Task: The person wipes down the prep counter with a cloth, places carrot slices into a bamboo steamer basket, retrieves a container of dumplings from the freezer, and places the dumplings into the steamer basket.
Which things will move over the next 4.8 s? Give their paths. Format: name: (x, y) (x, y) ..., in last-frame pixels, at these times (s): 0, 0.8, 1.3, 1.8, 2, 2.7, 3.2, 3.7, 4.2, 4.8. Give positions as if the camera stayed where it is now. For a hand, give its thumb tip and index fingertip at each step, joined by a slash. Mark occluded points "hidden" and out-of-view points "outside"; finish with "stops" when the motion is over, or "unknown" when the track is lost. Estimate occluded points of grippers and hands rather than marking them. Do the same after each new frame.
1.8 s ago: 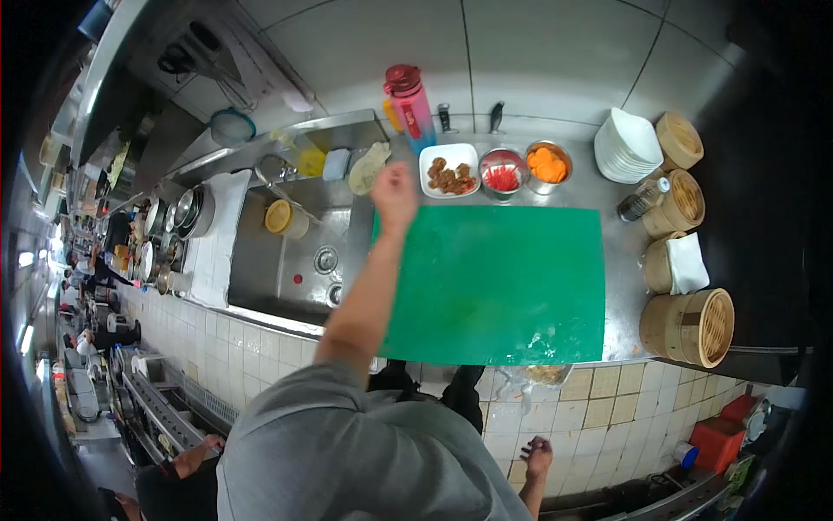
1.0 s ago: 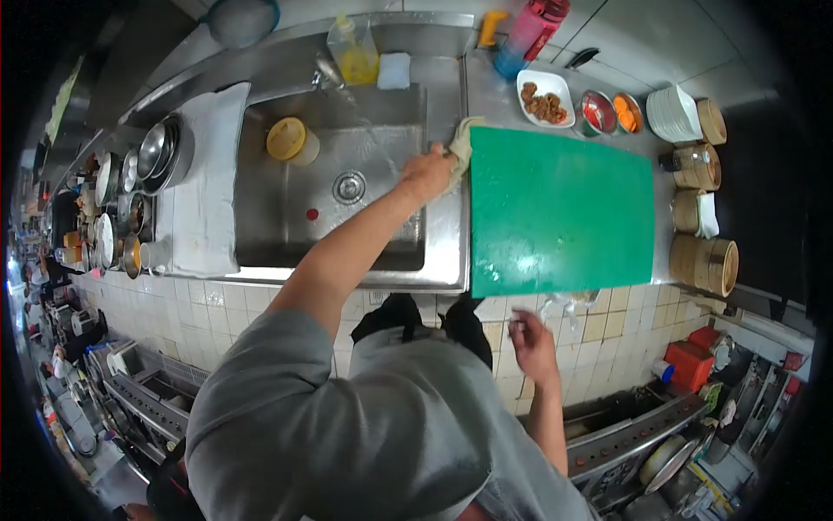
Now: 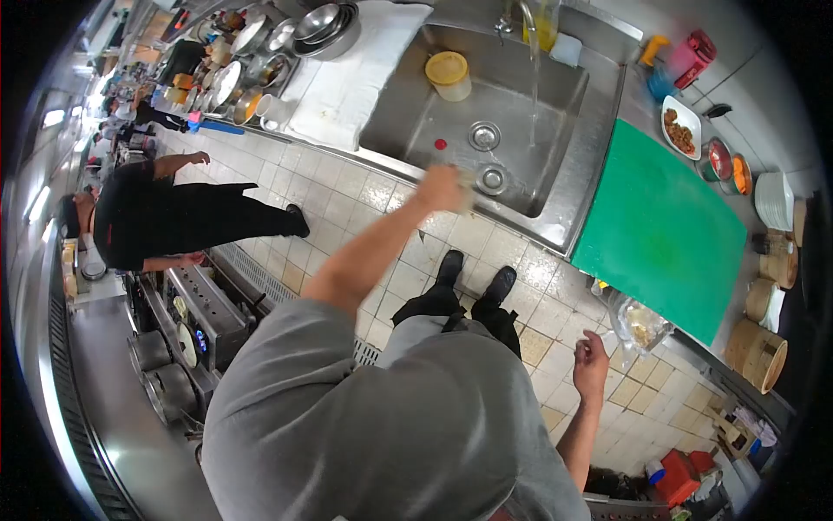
beige wiping cloth: (461, 190) (554, 225) (562, 167) (519, 92) (532, 110) (486, 107) (494, 88) (496, 87) (498, 85) (477, 97)
large white towel: (351, 85) (347, 80) (344, 65) (351, 63) stops
curved steel faucet spout: (525, 16) (525, 16) (525, 16) (525, 16) (525, 16) (483, 1) (499, 12) stops
left hand: (465, 189)/(462, 183) (330, 151)/(326, 144) (305, 116)/(306, 118) (367, 129)/(368, 127) (459, 29)/(453, 18) (481, 14)/outside (481, 88)/(486, 81) (495, 88)/(501, 83) (496, 95)/(506, 91) (481, 104)/(486, 82)
right hand: (579, 345)/(583, 334) (563, 247)/(568, 247) (568, 166)/(581, 165) (529, 85)/(538, 83) (523, 93)/(530, 99) (493, 99)/(500, 97) (494, 75)/(498, 77) (496, 74)/(497, 76) (503, 84)/(505, 81) (500, 94)/(484, 101)

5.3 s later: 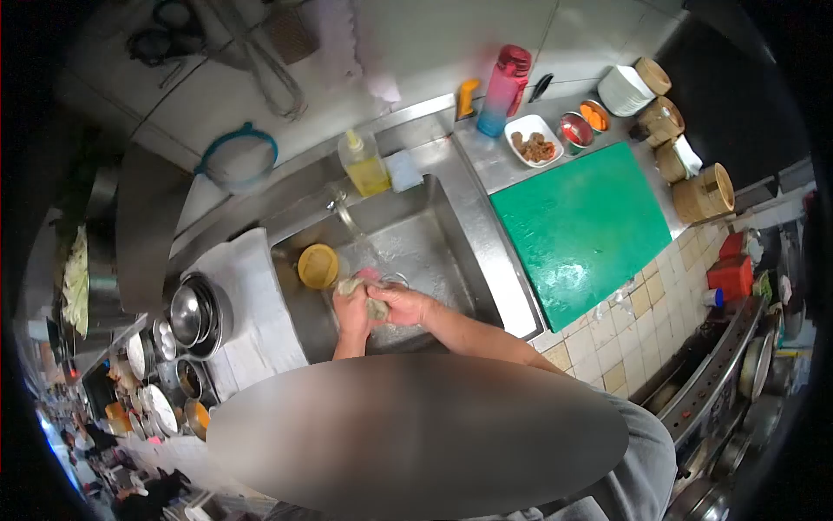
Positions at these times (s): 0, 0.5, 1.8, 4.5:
left hand: (364, 283)/(356, 264) (381, 267)/(378, 270) (384, 264)/(384, 260) unknown

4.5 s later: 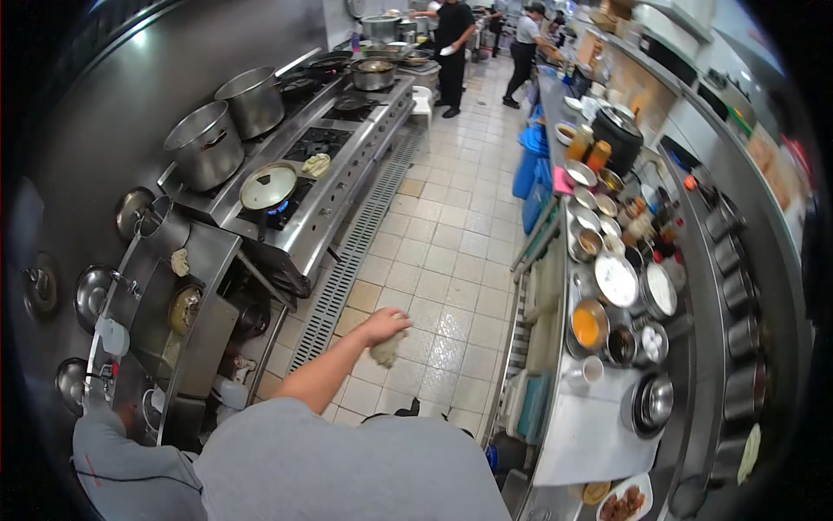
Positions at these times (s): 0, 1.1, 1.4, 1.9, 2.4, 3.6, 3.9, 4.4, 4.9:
beige wiping cloth: hidden hidden hidden hidden (423, 113) (500, 95) (478, 87) (466, 84) (491, 102)
white square dish of meat: hidden (486, 109) (499, 106) (475, 62) (437, 37) (398, 42) (398, 42) hidden hidden

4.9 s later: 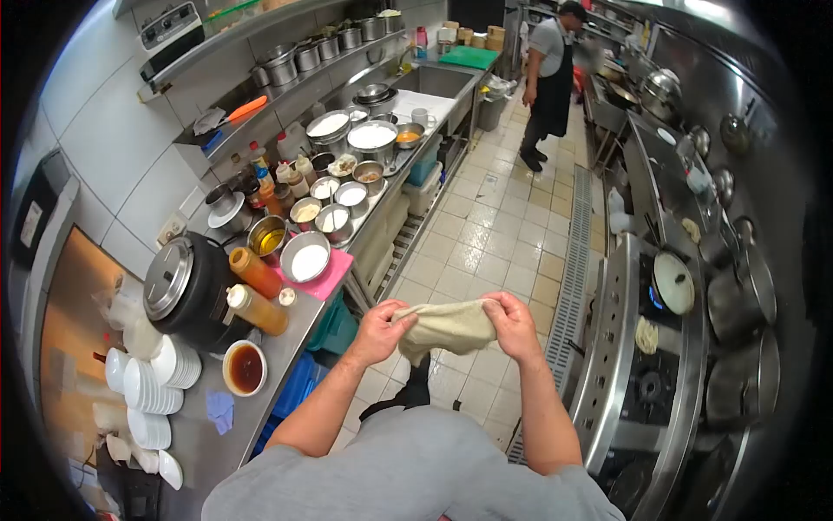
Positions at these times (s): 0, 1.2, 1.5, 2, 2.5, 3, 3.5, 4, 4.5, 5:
beige wiping cloth: (446, 328) (502, 71) (516, 65) (516, 45) (483, 39) (479, 39) (477, 36) (477, 36) (477, 36) hidden
bamboo steamer topped with white cloth: (479, 39) (479, 39) (479, 39) (479, 39) (479, 39) (479, 39) (479, 39) (477, 38) (467, 18) (452, 17)
left hand: (414, 317)/(414, 317) (478, 74)/(471, 70) (491, 69)/(486, 62) (494, 47)/(492, 51) (479, 44)/(476, 42) (484, 45)/(479, 45) (474, 33)/(473, 37) (473, 35)/(472, 38) (466, 17)/(463, 20) (449, 14)/(443, 21)
right hand: (491, 302)/(484, 301) (529, 80)/(525, 81) (547, 82)/(549, 84) (536, 56)/(537, 58) (498, 39)/(496, 43) (506, 41)/(505, 43) (479, 44)/(481, 46) (480, 42)/(481, 43) (478, 24)/(475, 21) (461, 20)/(457, 17)

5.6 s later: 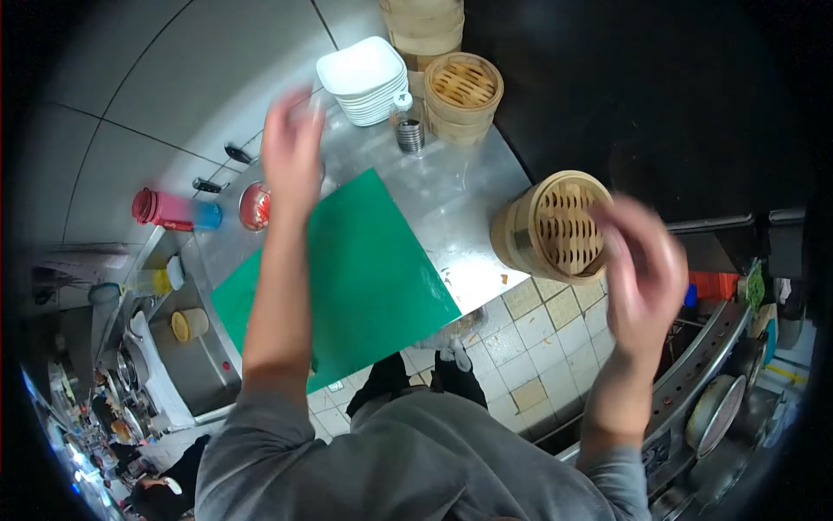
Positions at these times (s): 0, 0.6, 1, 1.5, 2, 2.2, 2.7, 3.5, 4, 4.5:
beige wiping cloth: hidden (342, 265) (415, 174) (447, 227) (435, 225) (422, 175) (436, 209) (464, 162) (421, 202) (511, 281)
tall lidded bamboo steamer stack: (553, 228) (557, 224) (557, 223) (556, 217) (535, 176) (543, 188) (553, 216) (553, 216) (536, 176) (510, 147)
left hand: (320, 116)/(306, 100) (322, 256)/(322, 244) (455, 173)/(450, 153) (470, 251)/(486, 237) (454, 220)/(459, 204) (454, 179)/(460, 164) (466, 221)/(479, 213) (492, 172)/(490, 165) (434, 206)/(440, 186) (510, 285)/(517, 265)
right hand: (599, 233)/(602, 192) (539, 274)/(578, 251) (537, 272)/(580, 258) (535, 269)/(579, 254) (521, 227)/(561, 215) (531, 246)/(568, 237) (543, 271)/(580, 263) (541, 270)/(579, 261) (522, 225)/(561, 208) (556, 240)/(583, 217)

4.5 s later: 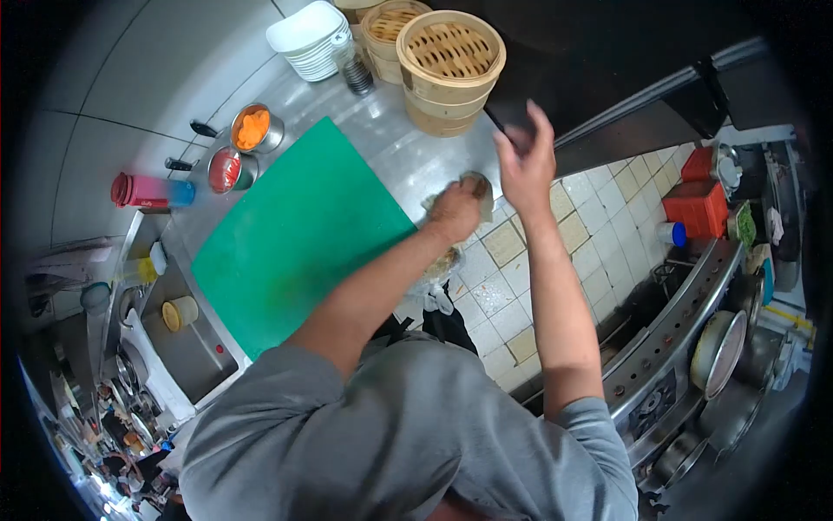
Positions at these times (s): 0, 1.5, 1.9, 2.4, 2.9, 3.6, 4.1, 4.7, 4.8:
beige wiping cloth: (469, 198) (446, 240) (382, 243) (231, 386) (433, 212) (320, 98) (293, 97) (227, 173) (212, 193)
steel cup of carrot slices: (255, 129) (255, 129) (255, 129) (255, 129) (255, 129) (255, 129) (252, 129) (162, 244) (153, 287)
steel cup of red pepper pieces: (230, 171) (230, 171) (230, 171) (230, 171) (230, 171) (228, 175) (228, 174) (176, 291) (174, 328)
left hand: (471, 207)/(478, 187) (225, 394)/(218, 385) (254, 466)/(243, 460) (268, 464)/(257, 457) (197, 281)/(190, 265) (222, 156)/(227, 141) (228, 153)/(234, 148) (160, 274)/(160, 267) (156, 314)/(154, 307)
right hand: (500, 141)/(524, 115) (461, 250)/(452, 239) (384, 261)/(377, 244) (240, 379)/(229, 372) (443, 219)/(462, 191) (330, 111)/(319, 104) (301, 106)/(291, 102) (238, 182)/(226, 179) (223, 202)/(212, 200)

